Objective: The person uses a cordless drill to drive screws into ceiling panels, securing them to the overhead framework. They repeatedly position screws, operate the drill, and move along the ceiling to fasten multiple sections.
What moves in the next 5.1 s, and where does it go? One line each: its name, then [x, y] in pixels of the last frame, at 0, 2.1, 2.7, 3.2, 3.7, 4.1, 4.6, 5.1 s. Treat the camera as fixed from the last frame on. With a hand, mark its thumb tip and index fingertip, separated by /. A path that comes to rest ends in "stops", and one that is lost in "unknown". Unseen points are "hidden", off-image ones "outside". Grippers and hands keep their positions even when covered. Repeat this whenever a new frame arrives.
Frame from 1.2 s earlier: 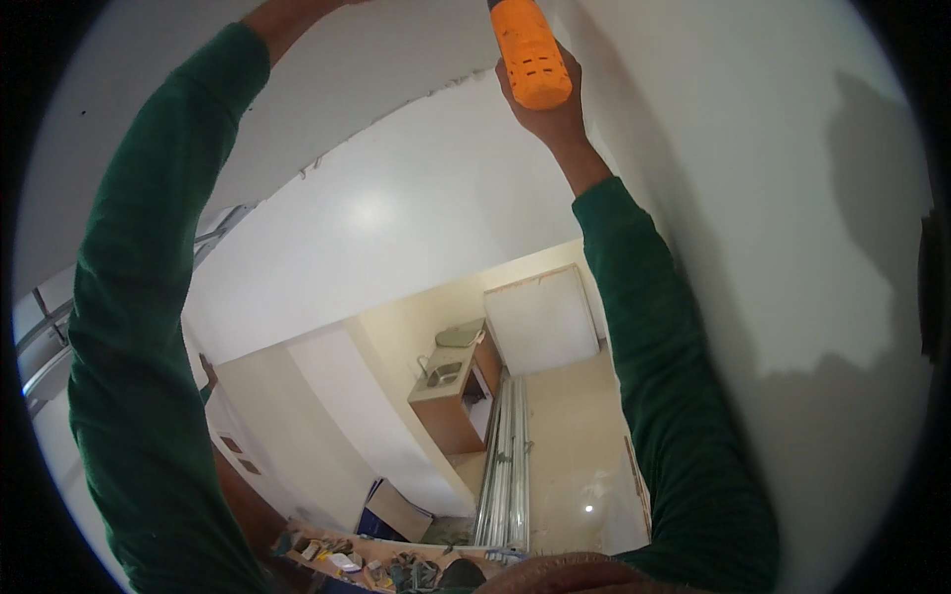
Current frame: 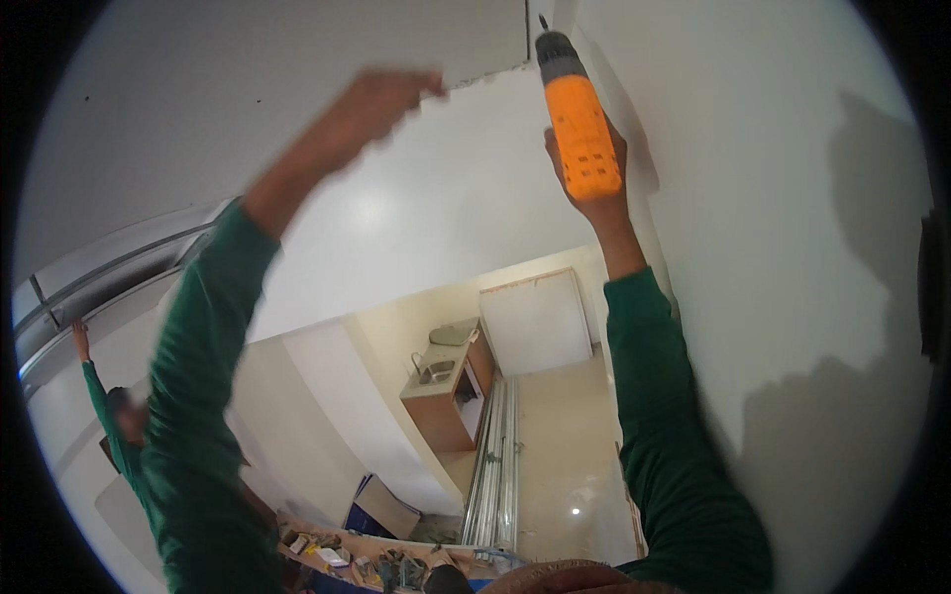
orange cordless drill: [576, 122] hidden hidden [690, 234] [687, 277] [699, 276] [654, 289] [654, 294]

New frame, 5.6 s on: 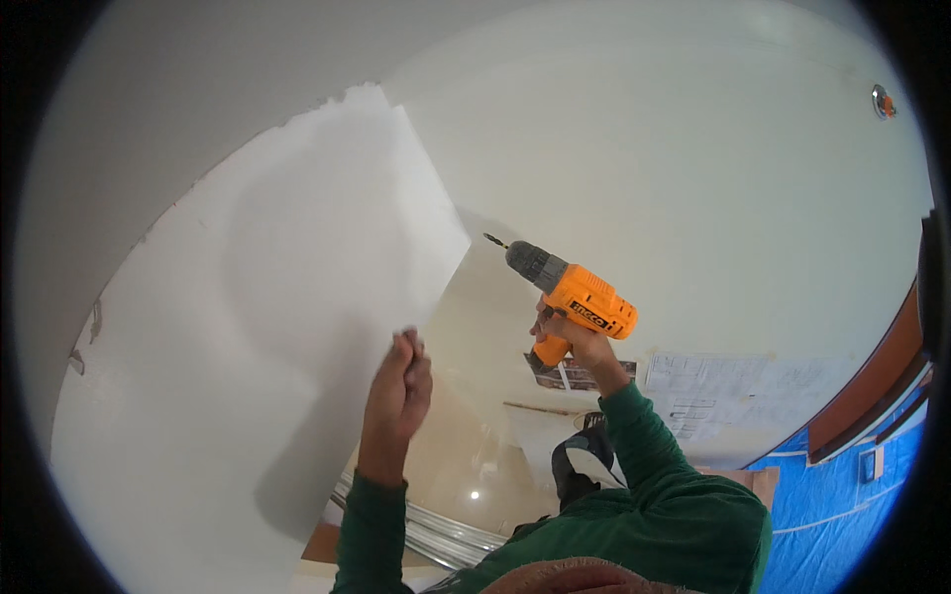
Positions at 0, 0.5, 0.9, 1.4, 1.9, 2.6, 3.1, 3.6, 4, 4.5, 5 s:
orange cordless drill: [576, 300] [565, 261] [521, 245] [495, 230] [488, 246] [504, 195] [495, 198] [486, 197] stops
black drywall screw: hidden [451, 213] [435, 160] [424, 155] [433, 152] [451, 92] [451, 96] [452, 103] hidden hidden hidden
left hand: [400, 338]/[413, 341] [449, 216]/[452, 209] [419, 152]/[434, 153] [411, 144]/[425, 147] [425, 145]/[436, 146] [453, 99]/[460, 102] [456, 100]/[461, 102] [452, 104]/[459, 108] [452, 97]/[458, 108] [389, 156]/[381, 163] [490, 184]/[445, 181]
right hand: [548, 322]/[545, 302] [536, 287]/[532, 264] [493, 273]/[485, 252] [471, 249]/[461, 234] [461, 260]/[461, 242] [478, 195]/[469, 190] [479, 188]/[471, 185] [471, 187]/[463, 184] [471, 186]/[462, 182] [471, 183]/[466, 185] [476, 177]/[460, 174]

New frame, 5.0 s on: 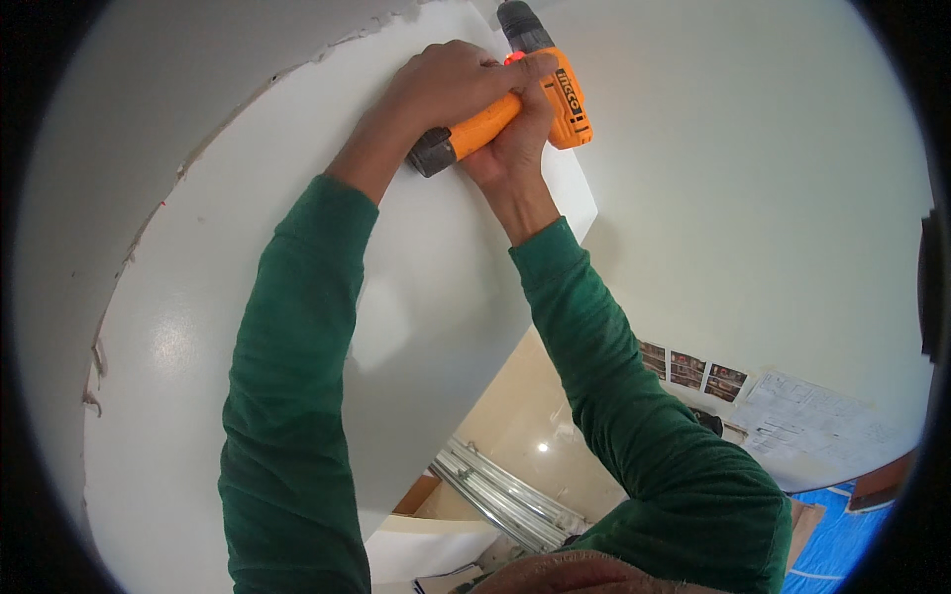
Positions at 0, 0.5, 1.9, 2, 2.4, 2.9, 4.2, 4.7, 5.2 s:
orange cordless drill: [538, 89] [541, 84] [537, 89] [540, 87] [537, 89] [535, 90] [663, 342] [662, 346] [652, 338]
left hand: [542, 76]/[481, 84] [559, 13]/[525, 45] [564, 48]/[508, 68] [566, 47]/[511, 65] [567, 48]/[512, 69] [566, 47]/[511, 73] [592, 329]/[602, 317] [594, 346]/[593, 333] [604, 348]/[608, 337]
right hand: [515, 66]/[493, 65] [516, 67]/[507, 76] [511, 74]/[500, 79] [514, 72]/[503, 77] [512, 73]/[501, 80] [509, 76]/[500, 80] [609, 337]/[618, 322] [610, 350]/[624, 329] [610, 358]/[620, 351]

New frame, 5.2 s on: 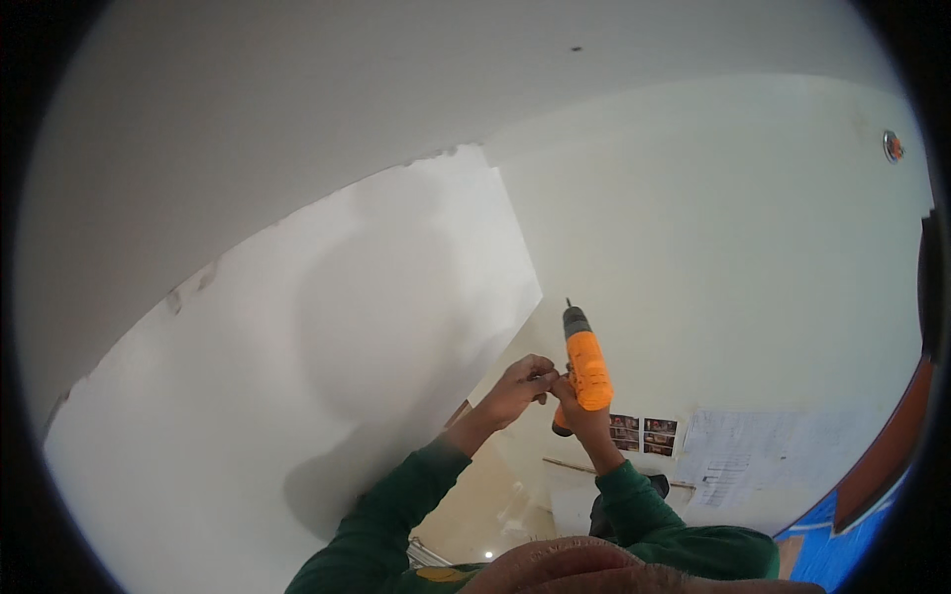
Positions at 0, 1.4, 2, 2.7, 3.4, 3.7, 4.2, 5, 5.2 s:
orange cordless drill: [584, 368] [493, 377] [465, 355] [455, 358] [452, 363] [450, 369] [441, 341] [419, 335] [421, 332]
black drywall screw: hidden [376, 227] [377, 232] [375, 240] [373, 242] [378, 226] [375, 209] [347, 205] [353, 203]
left hand: [551, 378]/[553, 373] [368, 235]/[382, 234] [370, 231]/[385, 234] [369, 243]/[385, 243] [367, 244]/[383, 244] [378, 233]/[393, 236] [373, 219]/[384, 218] [346, 211]/[353, 214] [344, 208]/[361, 205]
right hand: [556, 384]/[562, 380] [454, 392]/[454, 370] [423, 373]/[422, 350] [418, 376]/[414, 356] [411, 380]/[408, 360] [406, 378]/[408, 357] [396, 356]/[397, 336] [381, 354]/[380, 337] [383, 354]/[382, 336]

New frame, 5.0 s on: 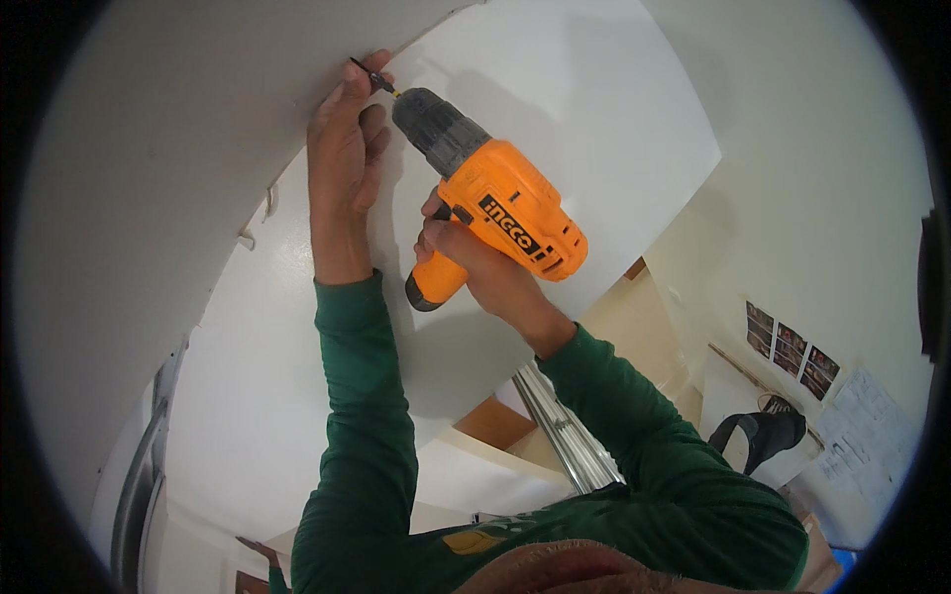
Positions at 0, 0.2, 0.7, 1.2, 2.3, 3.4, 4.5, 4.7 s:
orange cordless drill: [490, 200] [494, 196] [496, 197] [495, 193] [488, 189] [481, 190] [477, 186] [476, 182]
left hand: [349, 73]/[383, 68] [344, 71]/[376, 56] [347, 68]/[384, 58] [293, 114]/[344, 105] [287, 112]/[356, 101] stops
right hand: [433, 232]/[433, 209] [436, 231]/[436, 208] [439, 231]/[435, 214] [432, 223]/[433, 199] [427, 218]/[428, 197] [422, 220]/[420, 198] [420, 215]/[415, 187] [420, 211]/[416, 184]

